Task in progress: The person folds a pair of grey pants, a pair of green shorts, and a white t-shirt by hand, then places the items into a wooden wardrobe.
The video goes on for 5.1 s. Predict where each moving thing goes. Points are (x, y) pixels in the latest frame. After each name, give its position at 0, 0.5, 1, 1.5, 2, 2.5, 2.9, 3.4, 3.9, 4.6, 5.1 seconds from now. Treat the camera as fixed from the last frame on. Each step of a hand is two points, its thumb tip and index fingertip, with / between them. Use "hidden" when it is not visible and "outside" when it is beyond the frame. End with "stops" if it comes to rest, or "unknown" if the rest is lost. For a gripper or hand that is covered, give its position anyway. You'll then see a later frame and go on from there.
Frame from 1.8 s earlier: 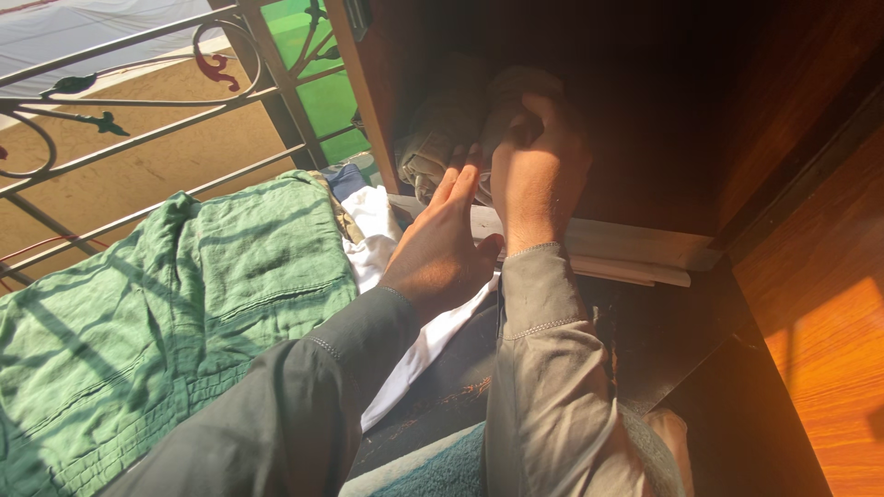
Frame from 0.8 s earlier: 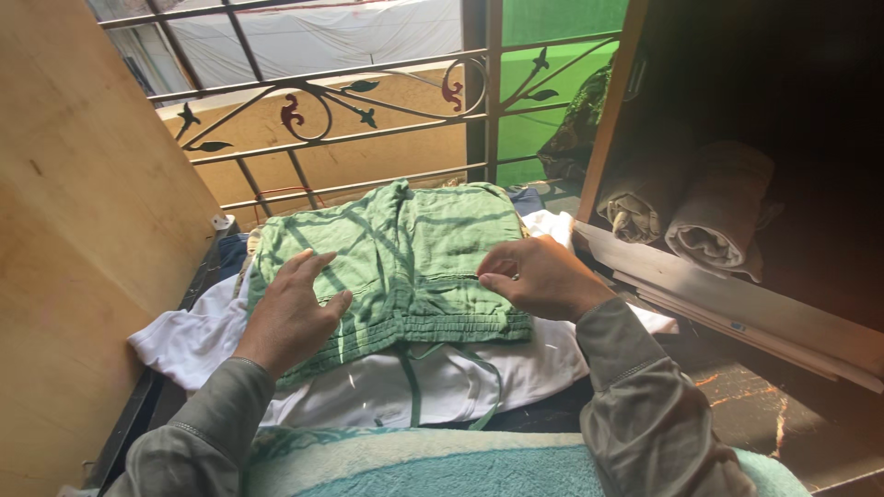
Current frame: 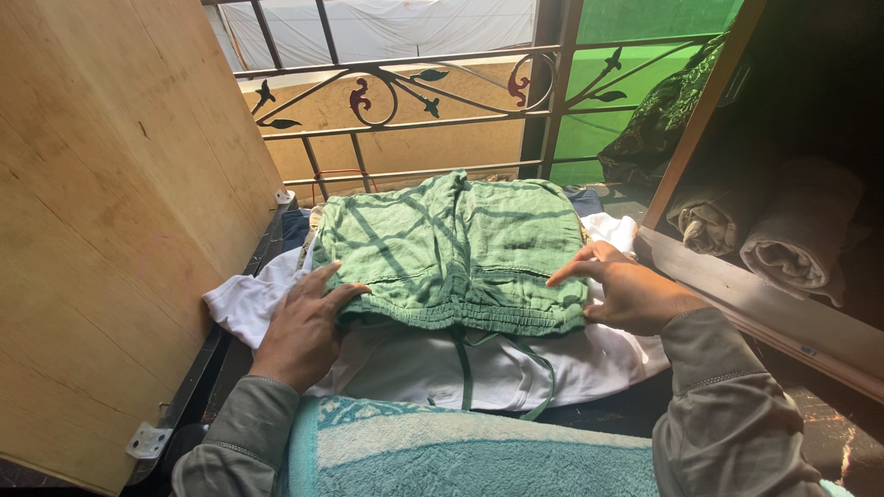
green shorts: (453, 257) (443, 216) (466, 255) (461, 264) (447, 237) (459, 220) (458, 241) (469, 259) (477, 227) (443, 201) (457, 297)
left hand: (344, 314)/(363, 282) (283, 230)/(286, 232) (346, 241)/(353, 267) (342, 235)/(357, 257) (414, 212)/(428, 221) (448, 231)/(452, 242) (445, 240)/(446, 224) (431, 250)/(440, 227) (371, 207)/(385, 197) (375, 211)/(362, 193) (389, 235)/(397, 238)
right hand: (584, 316)/(548, 285) (602, 231)/(581, 204) (591, 211)/(575, 206) (585, 210)/(576, 207) (506, 217)/(519, 198) (466, 260)/(465, 221) (515, 232)/(519, 200) (548, 267)/(530, 242) (563, 216)/(568, 181) (523, 220)/(531, 200) (511, 229)/(491, 216)

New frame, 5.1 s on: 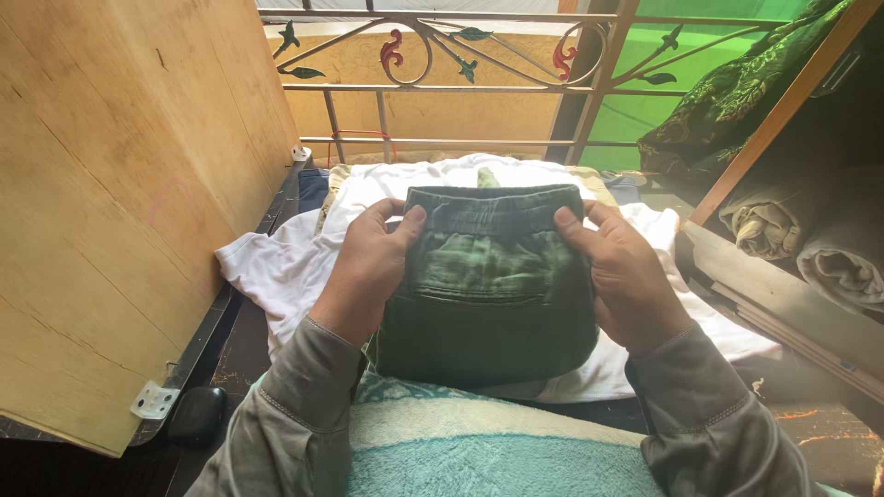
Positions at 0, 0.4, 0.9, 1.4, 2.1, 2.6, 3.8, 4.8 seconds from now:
left hand: (421, 209)/(428, 213) (422, 226)/(429, 224) (427, 242)/(431, 227) (428, 248)/(434, 228) (427, 261)/(435, 251) (431, 254)/(440, 250) (439, 238)/(447, 229) (435, 261)/(436, 227)
right hand: (563, 213)/(540, 197) (550, 241)/(536, 218) (558, 256)/(540, 224) (556, 256)/(540, 237) (567, 260)/(547, 248) (546, 266)/(546, 228) (556, 238)/(545, 215) (550, 261)/(540, 223)

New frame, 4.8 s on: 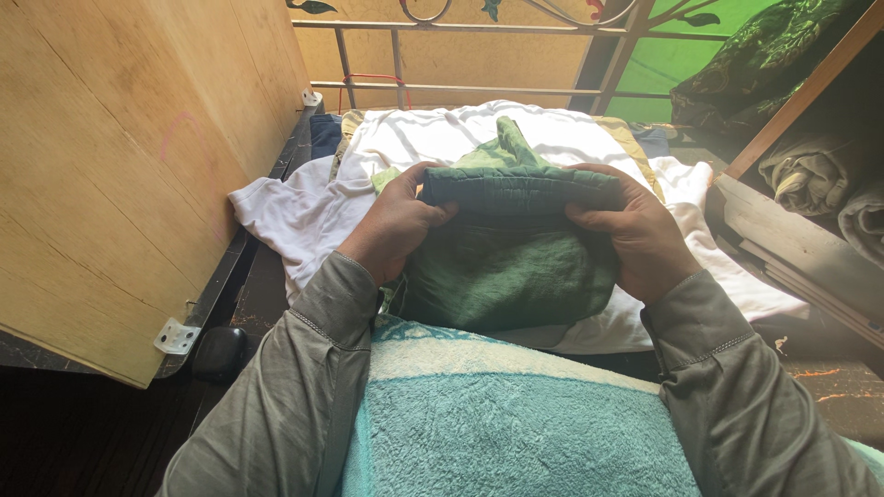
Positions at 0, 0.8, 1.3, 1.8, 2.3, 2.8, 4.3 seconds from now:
green shorts: (508, 239) (507, 234) (509, 233) (506, 234) (508, 233) (510, 232) (516, 210)
left hand: (454, 207)/(456, 173) (449, 209)/(467, 171) (442, 211)/(464, 171) (460, 183)/(462, 188) (456, 178)/(472, 194) (464, 188)/(472, 171) (467, 179)/(460, 136)
right hand: (576, 210)/(568, 169) (578, 211)/(568, 177) (577, 212)/(567, 182) (572, 220)/(559, 199) (589, 226)/(572, 191) (585, 213)/(586, 186) (599, 176)/(576, 166)

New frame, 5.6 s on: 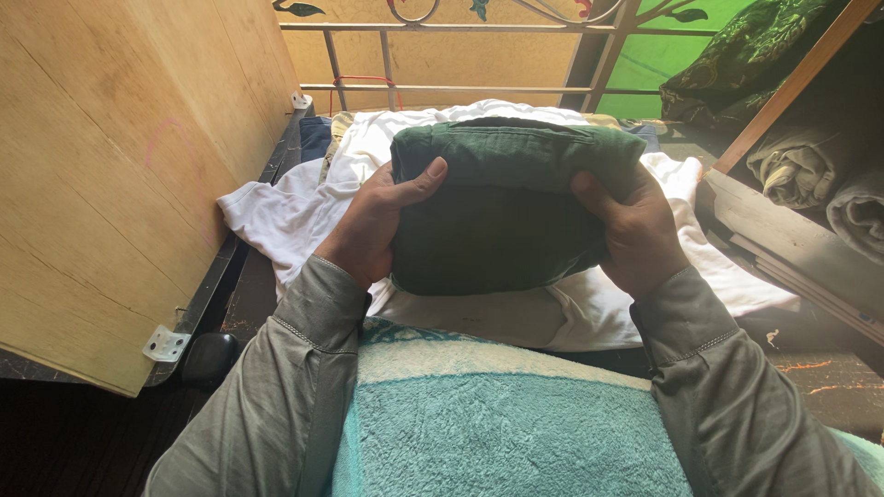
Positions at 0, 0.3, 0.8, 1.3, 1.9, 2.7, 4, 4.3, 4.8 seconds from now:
green shorts: (504, 203) (505, 204) (506, 199) (502, 203) (510, 207) (505, 212) (510, 198) (503, 192) (492, 187)
left hand: (438, 163)/(456, 156) (441, 170)/(447, 150) (443, 164)/(442, 140) (437, 169)/(441, 148) (442, 179)/(462, 188) (410, 137)/(453, 161) (426, 156)/(457, 148) (419, 157)/(430, 121) (420, 143)/(391, 82)
right hand: (585, 175)/(578, 147) (577, 182)/(575, 147) (585, 170)/(577, 135) (574, 183)/(567, 157) (578, 190)/(578, 145) (579, 192)/(571, 161) (583, 216)/(578, 193) (592, 199)/(584, 174) (626, 136)/(553, 130)

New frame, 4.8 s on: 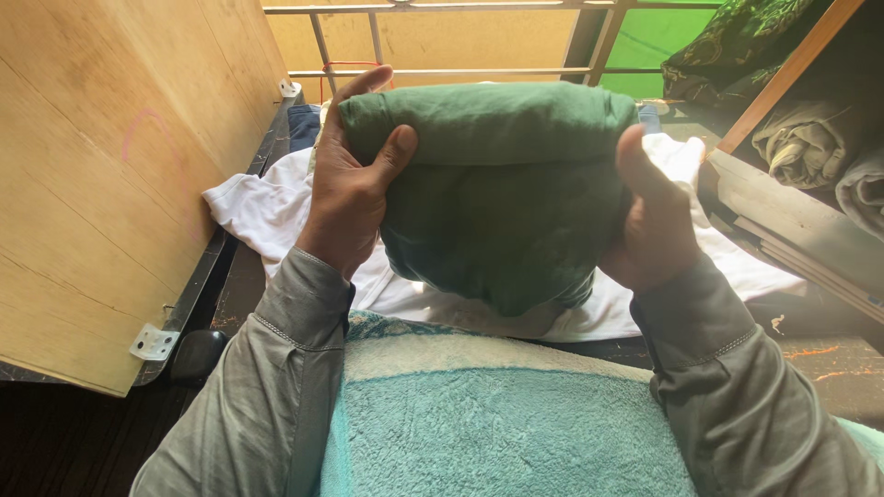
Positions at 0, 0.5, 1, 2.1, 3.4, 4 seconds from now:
green shorts: (490, 177) (501, 188) (502, 189) (509, 183) (516, 165) (492, 155)
left hand: (414, 131)/(384, 68) (438, 155)/(406, 74) (440, 159)/(406, 78) (396, 128)/(451, 131) (393, 136)/(439, 113) (390, 123)/(403, 99)
right hand: (632, 120)/(554, 116) (587, 142)/(557, 130) (588, 144)/(561, 130) (580, 174)/(580, 128) (602, 170)/(571, 147) (605, 147)/(546, 149)

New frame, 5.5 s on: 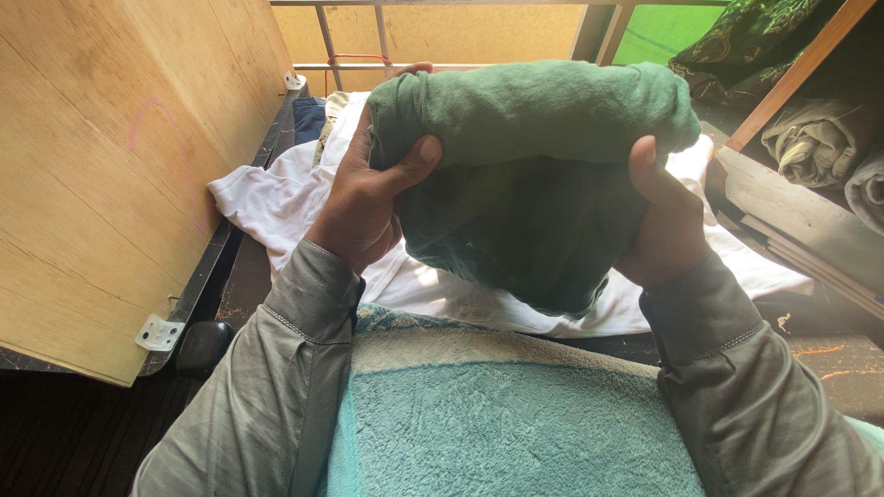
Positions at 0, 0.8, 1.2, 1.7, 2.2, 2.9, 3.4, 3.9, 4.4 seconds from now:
left hand: (431, 145)/(423, 72) (460, 160)/(423, 66) (465, 168)/(423, 59) (442, 153)/(459, 112) (437, 155)/(459, 117) (406, 110)/(453, 113) (411, 107)/(459, 123) (419, 124)/(447, 122) (412, 117)/(446, 116)
right hand: (652, 136)/(582, 113) (615, 128)/(569, 124) (615, 121)/(565, 118) (623, 124)/(585, 101) (621, 131)/(583, 102) (583, 164)/(579, 102) (583, 168)/(586, 104) (587, 173)/(582, 114) (611, 158)/(572, 133)

